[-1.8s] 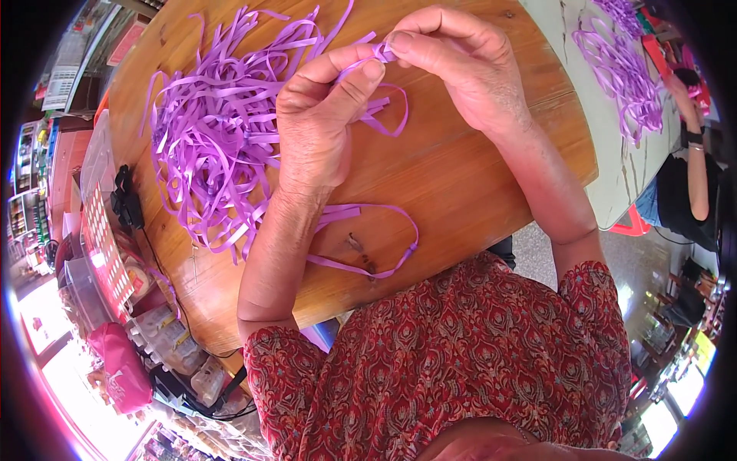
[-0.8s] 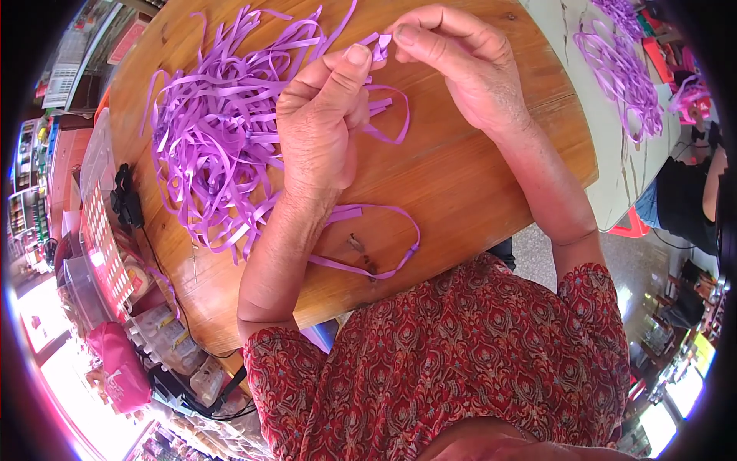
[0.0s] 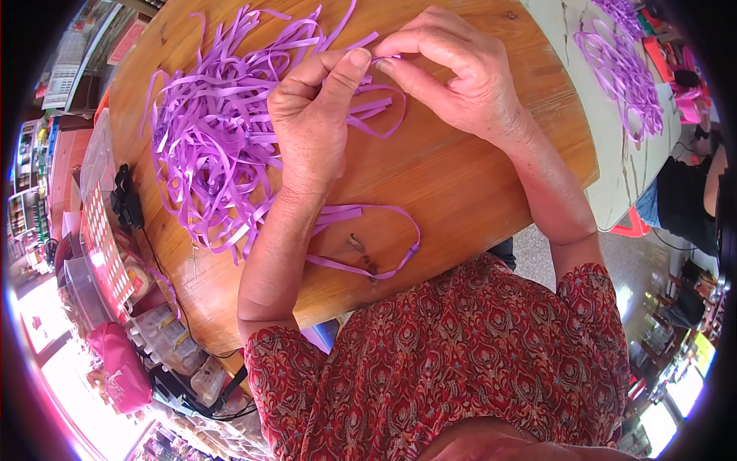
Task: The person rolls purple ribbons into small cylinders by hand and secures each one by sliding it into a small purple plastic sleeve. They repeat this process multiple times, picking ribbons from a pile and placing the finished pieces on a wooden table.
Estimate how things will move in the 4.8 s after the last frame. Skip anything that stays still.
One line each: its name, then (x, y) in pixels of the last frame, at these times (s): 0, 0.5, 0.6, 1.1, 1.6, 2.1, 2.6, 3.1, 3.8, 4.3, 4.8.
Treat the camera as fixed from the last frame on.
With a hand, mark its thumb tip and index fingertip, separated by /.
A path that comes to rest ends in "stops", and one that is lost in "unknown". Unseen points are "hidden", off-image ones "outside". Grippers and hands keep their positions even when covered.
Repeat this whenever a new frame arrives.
purple ribbon with small plastic sleeves: (380, 59) (379, 55) (379, 55) (376, 53) (379, 51) (374, 53) (373, 55) (369, 44) (367, 55) (381, 83) (383, 87)
left hand: (357, 56)/(366, 54) (353, 54)/(367, 56) (351, 54)/(365, 56) (350, 49)/(362, 53) (350, 48)/(360, 57) (348, 55)/(357, 58) (350, 55)/(354, 53) (330, 47)/(340, 56) (337, 56)/(343, 64) (346, 78)/(345, 82) unknown
right hand: (395, 64)/(394, 52) (393, 64)/(388, 39) (394, 63)/(388, 37) (397, 58)/(395, 44) (407, 45)/(408, 34) (406, 47)/(397, 16) (404, 49)/(399, 40) (396, 52)/(391, 19) (397, 64)/(393, 38) (417, 97)/(427, 78) (411, 149)/(385, 100)

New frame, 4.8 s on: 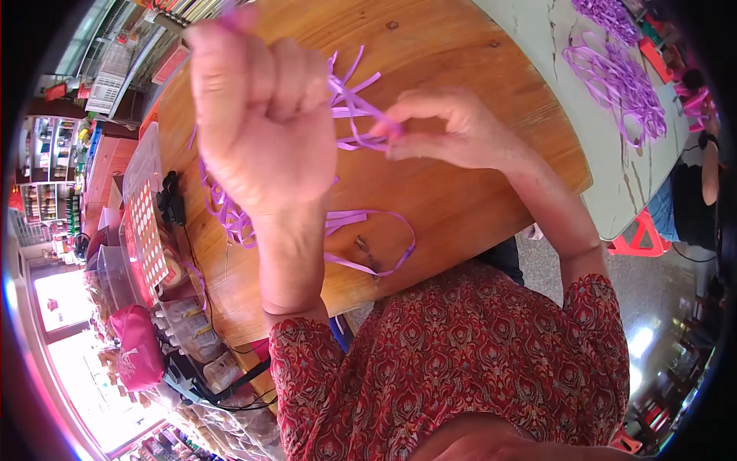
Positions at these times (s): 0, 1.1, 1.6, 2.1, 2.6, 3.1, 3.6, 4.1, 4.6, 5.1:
purple ribbon with small plastic sleeves: (359, 106) (441, 131) (479, 112) (429, 107) (413, 117) (399, 121) (441, 129) (498, 97) (482, 102) (484, 108)
left hand: (196, 44)/(248, 23) (251, 97)/(250, 79) (465, 124)/(467, 98) (341, 125)/(340, 110) (304, 145)/(304, 134) (311, 151)/(308, 138) (348, 167)/(348, 152) (493, 107)/(496, 92) (468, 109)/(467, 97) (463, 114)/(462, 100)
right hand: (400, 157)/(381, 121) (501, 104)/(480, 92) (488, 123)/(471, 73) (521, 108)/(506, 92) (512, 111)/(499, 93) (521, 109)/(509, 94) (529, 88)/(526, 81) (511, 94)/(508, 85) (546, 90)/(539, 76) (511, 122)/(508, 91)

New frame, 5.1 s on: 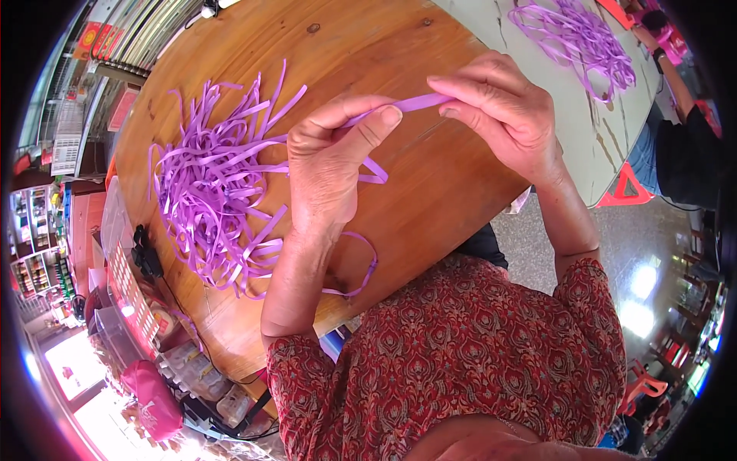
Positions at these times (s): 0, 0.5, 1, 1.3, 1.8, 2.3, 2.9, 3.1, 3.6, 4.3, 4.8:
purple ribbon with small plastic sleeves: (415, 104) (411, 107) (405, 124) (407, 118) (393, 95) (394, 99) (365, 134) (365, 135) (386, 108) stops
left hand: (390, 117)/(386, 101) (386, 113)/(384, 98) (388, 116)/(386, 101) (393, 117)/(389, 103) (398, 116)/(397, 100) (392, 113)/(392, 107) (395, 124)/(396, 120) (396, 125)/(397, 121) (387, 111)/(383, 106) (393, 119)/(389, 108) (382, 125)/(378, 106)
right hand: (451, 111)/(438, 77) (442, 117)/(431, 104) (434, 144)/(420, 133) (424, 138)/(405, 119) (415, 116)/(397, 95) (410, 118)/(397, 88) (425, 128)/(397, 116) (427, 124)/(401, 113) (414, 112)/(413, 95) (408, 104)/(405, 108) (413, 101)/(402, 114)

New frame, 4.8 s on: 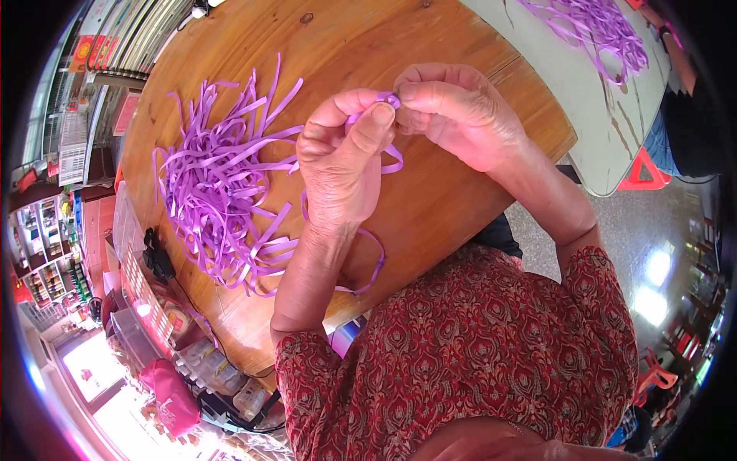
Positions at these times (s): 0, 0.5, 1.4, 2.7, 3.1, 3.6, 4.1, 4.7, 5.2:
purple ribbon with small plastic sleeves: (388, 100) (387, 99) (393, 101) (412, 114) (418, 113) (411, 110) (416, 118) (392, 104) (397, 137)
left hand: (379, 117)/(374, 97) (382, 117)/(372, 97) (392, 116)/(386, 97) (404, 120)/(405, 104) (399, 120)/(399, 115) (389, 116)/(389, 108) (400, 123)/(402, 119) (366, 111)/(364, 104) (327, 109)/(301, 78)
right hand: (412, 90)/(401, 103) (402, 101)/(394, 89) (418, 108)/(409, 95) (425, 121)/(405, 86) (458, 116)/(438, 86) (456, 114)/(442, 72) (441, 124)/(436, 107) (472, 103)/(465, 82) (469, 60)/(454, 44)

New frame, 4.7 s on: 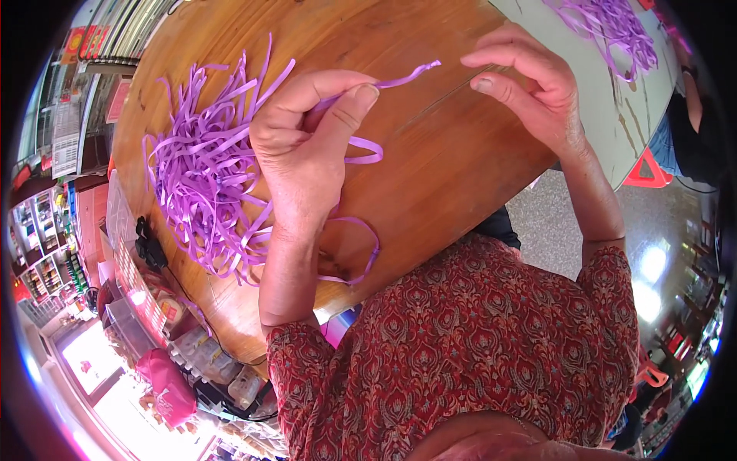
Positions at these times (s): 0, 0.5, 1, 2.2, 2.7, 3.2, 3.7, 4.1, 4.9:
purple ribbon with small plastic sleeves: (391, 83) (396, 118) (340, 146) (351, 140) (327, 78) (328, 79) (291, 83) (379, 154) (328, 178)
left hand: (362, 90)/(361, 82) (320, 87)/(292, 54) (328, 159)/(319, 147) (341, 155)/(336, 145) (183, 197)/(175, 193) (144, 231)/(145, 229) (146, 208)/(144, 204) (213, 166)/(202, 146) (269, 138)/(266, 115)
right hand: (478, 85)/(471, 63) (476, 40)/(460, 22) (371, 136)/(353, 114) (387, 127)/(362, 121) (577, 30)/(574, 19) (613, 38)/(611, 25) (625, 3)/outside outside (328, 118)/(299, 93)

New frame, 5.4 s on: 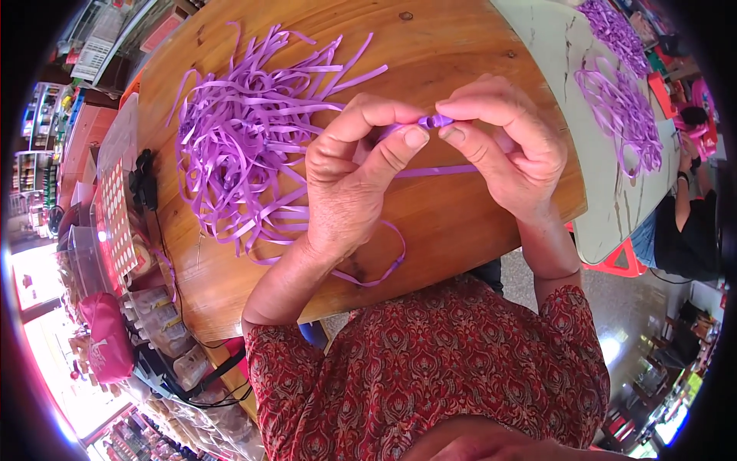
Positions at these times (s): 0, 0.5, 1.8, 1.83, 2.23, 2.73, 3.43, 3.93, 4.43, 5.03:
purple ribbon with small plastic sleeves: (438, 171) (430, 169) (429, 136) (428, 136) (418, 138) (406, 135) (398, 130) (387, 131) (401, 116) (422, 151)
left hand: (420, 137)/(415, 115) (417, 143)/(414, 125) (418, 150)/(412, 134) (417, 150)/(411, 134) (407, 150)/(406, 135) (400, 146)/(395, 133) (386, 140)/(386, 130) (377, 137)/(380, 128) (386, 128)/(383, 117) (414, 161)/(412, 142)
right hand: (450, 130)/(448, 106) (446, 135)/(442, 119) (436, 151)/(432, 109) (435, 151)/(431, 109) (426, 151)/(427, 120) (420, 151)/(411, 113) (416, 139)/(415, 106) (415, 149)/(406, 113) (432, 119)/(424, 94) (431, 163)/(437, 135)

